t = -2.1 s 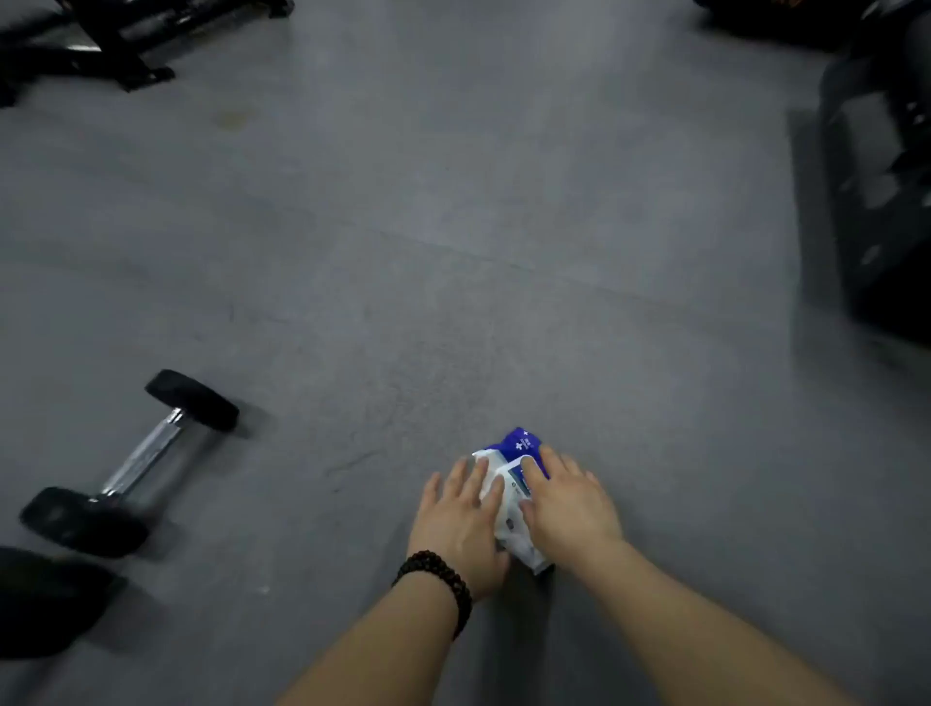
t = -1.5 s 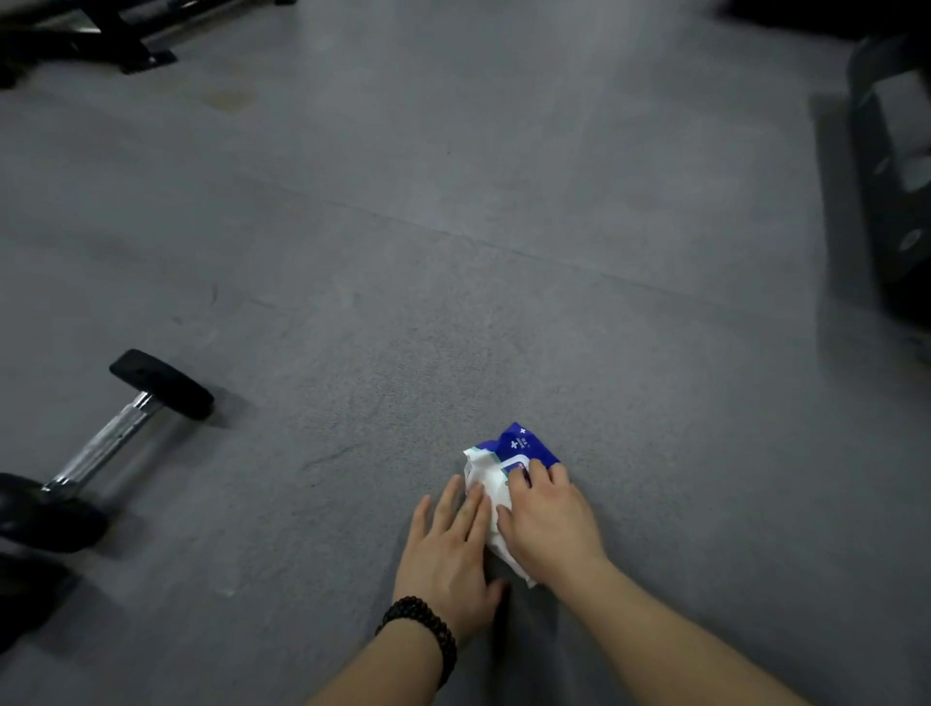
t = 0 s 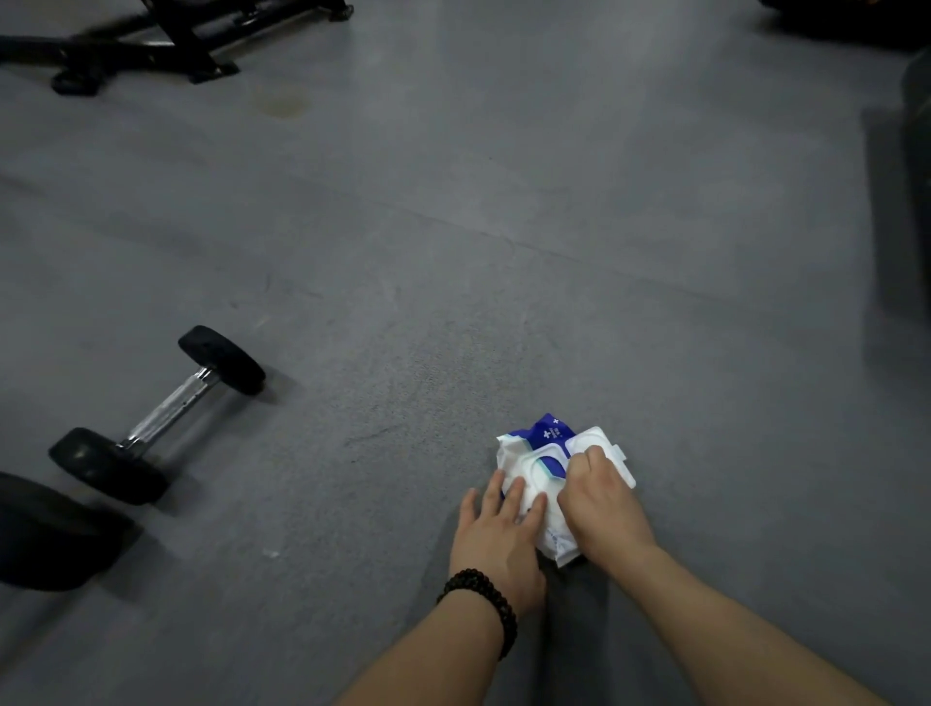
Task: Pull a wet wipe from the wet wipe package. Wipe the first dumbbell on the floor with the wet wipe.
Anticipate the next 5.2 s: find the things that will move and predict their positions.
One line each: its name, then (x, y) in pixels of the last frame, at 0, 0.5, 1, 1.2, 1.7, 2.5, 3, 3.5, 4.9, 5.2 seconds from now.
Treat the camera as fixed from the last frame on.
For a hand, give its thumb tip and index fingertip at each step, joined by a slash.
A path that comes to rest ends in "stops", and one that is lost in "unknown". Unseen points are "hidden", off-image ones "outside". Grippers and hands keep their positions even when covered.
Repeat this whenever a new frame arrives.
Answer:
blue and white wet wipe package: (550, 485) (553, 488) (559, 489) (560, 487) (560, 486) (556, 487) (557, 484) (557, 484) (404, 460) (404, 460)
white wet wipe: hidden (575, 466) (624, 437) (628, 402) (637, 516) (618, 531) (632, 521) hidden (211, 360) (96, 304)
left hand: (542, 556)/(541, 485) (537, 560)/(541, 484) (543, 552)/(547, 484) (553, 551)/(548, 483) (543, 552)/(547, 486) (535, 553)/(546, 485) (538, 549)/(545, 482) (533, 551)/(542, 482) (90, 471)/(56, 422) (103, 472)/(56, 424)
right hand: (593, 531)/(583, 510) (605, 424)/(605, 430) (672, 362)/(671, 362) (672, 352)/(669, 357) (640, 460)/(636, 463) (605, 471)/(595, 481) (553, 519)/(549, 500) (585, 493)/(599, 486) (225, 288)/(237, 322) (131, 274)/(82, 266)

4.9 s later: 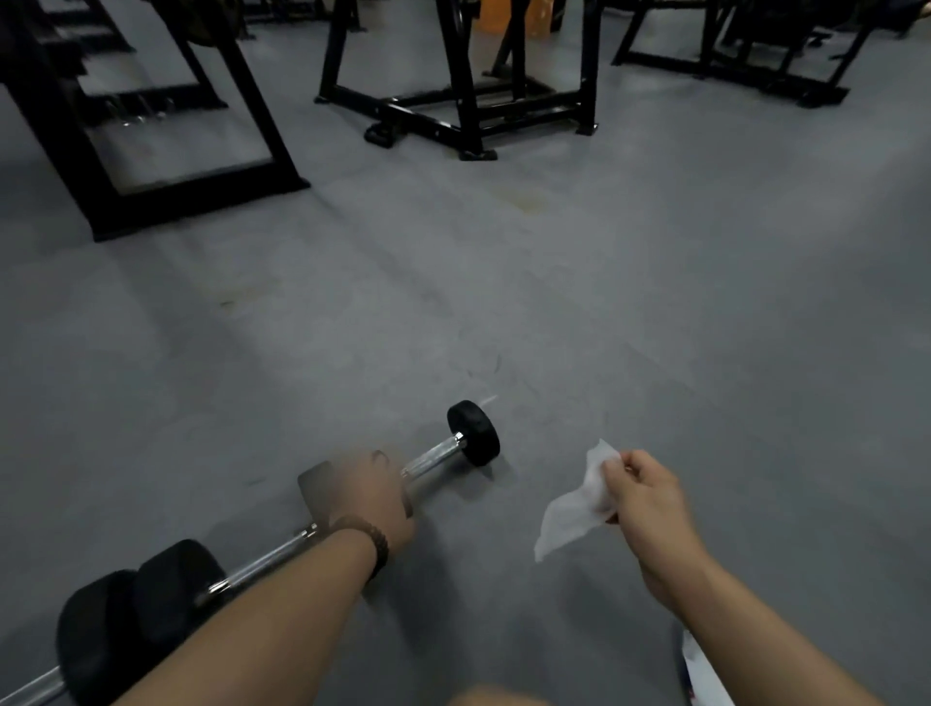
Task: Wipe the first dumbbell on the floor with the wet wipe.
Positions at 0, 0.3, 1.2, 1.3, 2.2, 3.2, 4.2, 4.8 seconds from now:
white wet wipe: (577, 505) (521, 436) (382, 425) (378, 426) (383, 424) (394, 422) (396, 418) (392, 413)
small black dumbbell with chrome handle: (429, 460) (433, 454) (410, 430) (410, 430) (412, 433) (413, 435) (403, 422) (400, 419)
left hand: (413, 509)/(393, 457) (414, 509)/(387, 454) (387, 462)/(345, 406) (386, 464)/(345, 408) (385, 463)/(346, 406) (387, 463)/(347, 406) (375, 434)/(344, 393) (362, 438)/(339, 389)
right hand: (605, 460)/(605, 487) (544, 422)/(526, 411) (399, 468)/(395, 457) (403, 453)/(391, 440) (407, 483)/(383, 441) (415, 468)/(402, 430) (417, 459)/(405, 417) (412, 439)/(408, 407)

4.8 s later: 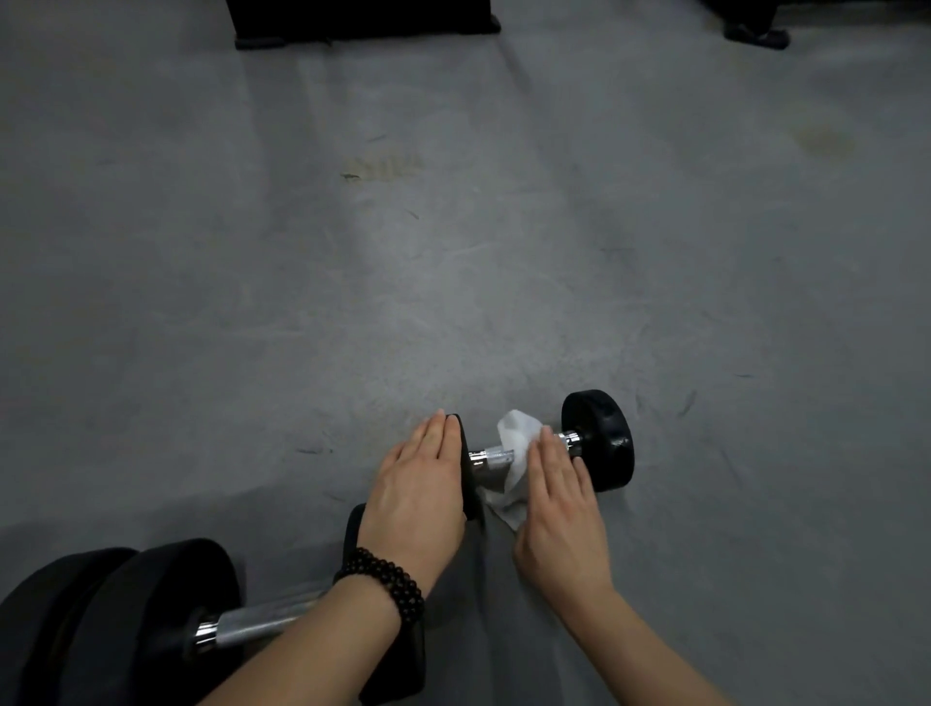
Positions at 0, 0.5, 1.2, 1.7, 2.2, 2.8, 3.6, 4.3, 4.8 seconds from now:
white wet wipe: (516, 448) (505, 444) (513, 436) (507, 422) (508, 421) (487, 383) (508, 363) (506, 383) (497, 377)
small black dumbbell with chrome handle: (524, 451) (524, 450) (524, 446) (522, 442) (516, 418) (511, 406) (508, 395) (508, 390) (505, 386)
left hand: (462, 485)/(454, 396) (468, 485)/(453, 393) (464, 483)/(450, 389) (470, 487)/(447, 386) (465, 462)/(451, 372) (455, 446)/(444, 355) (469, 454)/(444, 348) (465, 446)/(441, 342) (463, 444)/(439, 341)
right hand: (536, 510)/(543, 445) (520, 517)/(525, 443) (492, 527)/(482, 443) (527, 496)/(523, 416) (524, 492)/(522, 417) (487, 492)/(482, 410) (526, 459)/(531, 381) (517, 451)/(516, 378) (478, 463)/(464, 389)

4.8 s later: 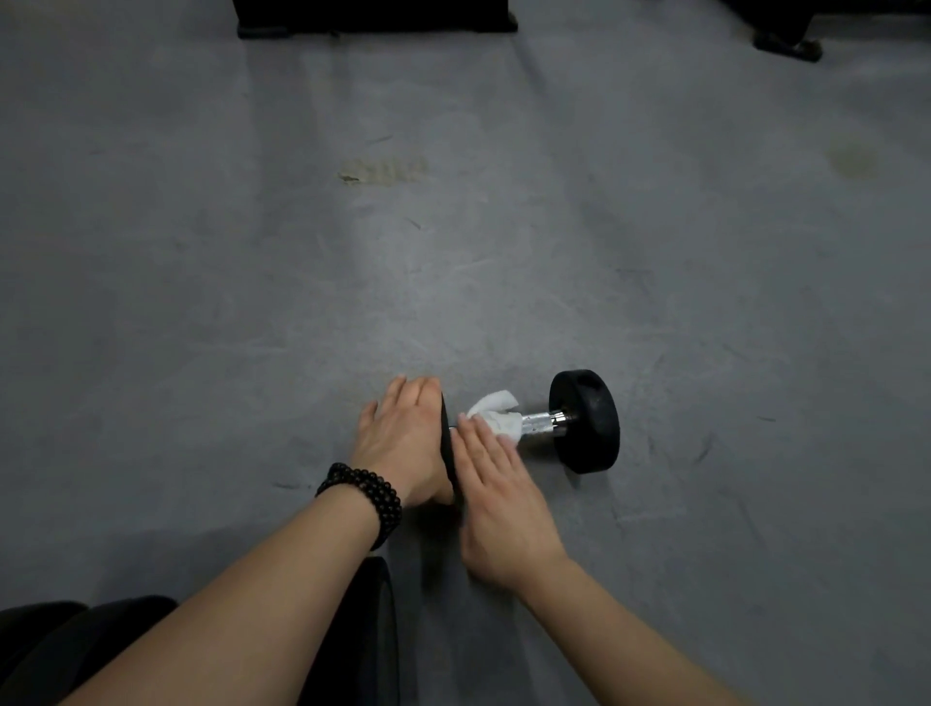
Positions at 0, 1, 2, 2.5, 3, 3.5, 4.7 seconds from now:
white wet wipe: (496, 416) (498, 401) (456, 360) (486, 345) (464, 349) (501, 343) (458, 316)
small black dumbbell with chrome handle: (505, 428) (502, 413) (493, 370) (492, 367) (491, 366) (492, 360) (485, 326)
left hand: (454, 492)/(434, 373) (461, 454)/(430, 361) (442, 355)/(427, 318) (449, 425)/(422, 315) (449, 425)/(427, 318) (451, 404)/(432, 317) (434, 369)/(423, 284)
right hand: (470, 514)/(459, 428) (519, 472)/(518, 391) (473, 452)/(473, 371) (479, 427)/(499, 355) (479, 433)/(489, 362) (490, 423)/(521, 353) (448, 397)/(450, 320)

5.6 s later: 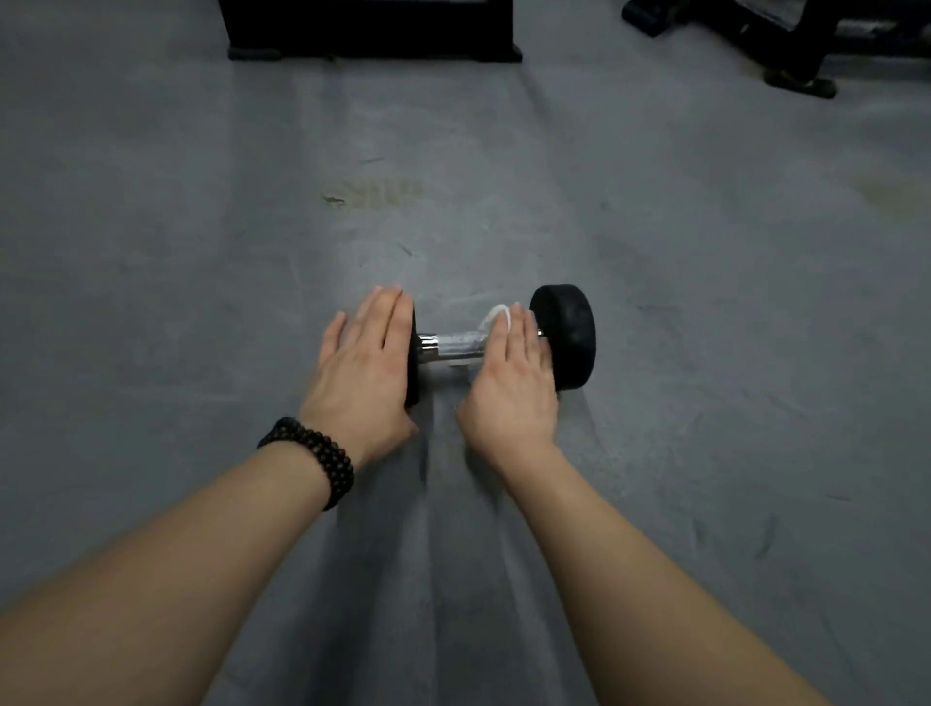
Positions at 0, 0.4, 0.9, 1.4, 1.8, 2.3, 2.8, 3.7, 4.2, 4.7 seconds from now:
white wet wipe: (498, 317) (473, 309) (447, 313) (487, 293) (473, 278) (479, 276) (451, 279) (490, 279) (453, 261) (490, 253)
small black dumbbell with chrome handle: (477, 344) (473, 326) (475, 325) (470, 312) (468, 294) (467, 293) (468, 294) (471, 298) (466, 279) (464, 272)
left hand: (413, 418)/(403, 293) (409, 385)/(404, 277) (410, 377)/(404, 275) (408, 376)/(396, 268) (405, 338)/(399, 242) (401, 333)/(399, 241) (403, 337)/(398, 240) (403, 344)/(398, 244) (428, 327)/(394, 230) (427, 306)/(395, 242)
right hand: (478, 382)/(511, 302) (470, 394)/(500, 311) (440, 402)/(444, 318) (483, 366)/(500, 284) (472, 339)/(494, 270) (443, 349)/(481, 271) (457, 339)/(472, 268) (481, 345)/(521, 275) (432, 337)/(454, 251) (491, 323)/(497, 243)

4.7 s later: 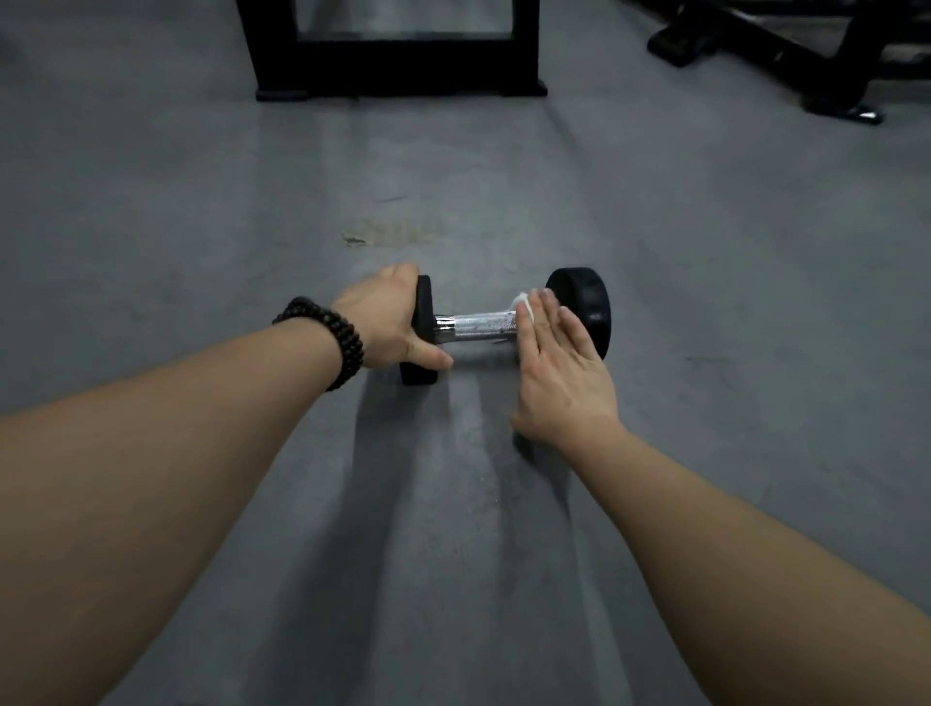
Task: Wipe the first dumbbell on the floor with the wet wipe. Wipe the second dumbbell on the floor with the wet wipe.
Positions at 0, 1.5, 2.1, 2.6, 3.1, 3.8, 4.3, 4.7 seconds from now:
white wet wipe: (522, 304) (450, 285) (374, 416) hidden hidden outside outside outside
small black dumbbell with chrome handle: (493, 325) (492, 305) stops
left hand: (452, 364)/(417, 292) (431, 333)/(421, 252) (377, 462)/(340, 372) outside unknown
right hand: (523, 382)/(530, 293) (445, 363)/(452, 280) (430, 390)/(419, 352) unknown

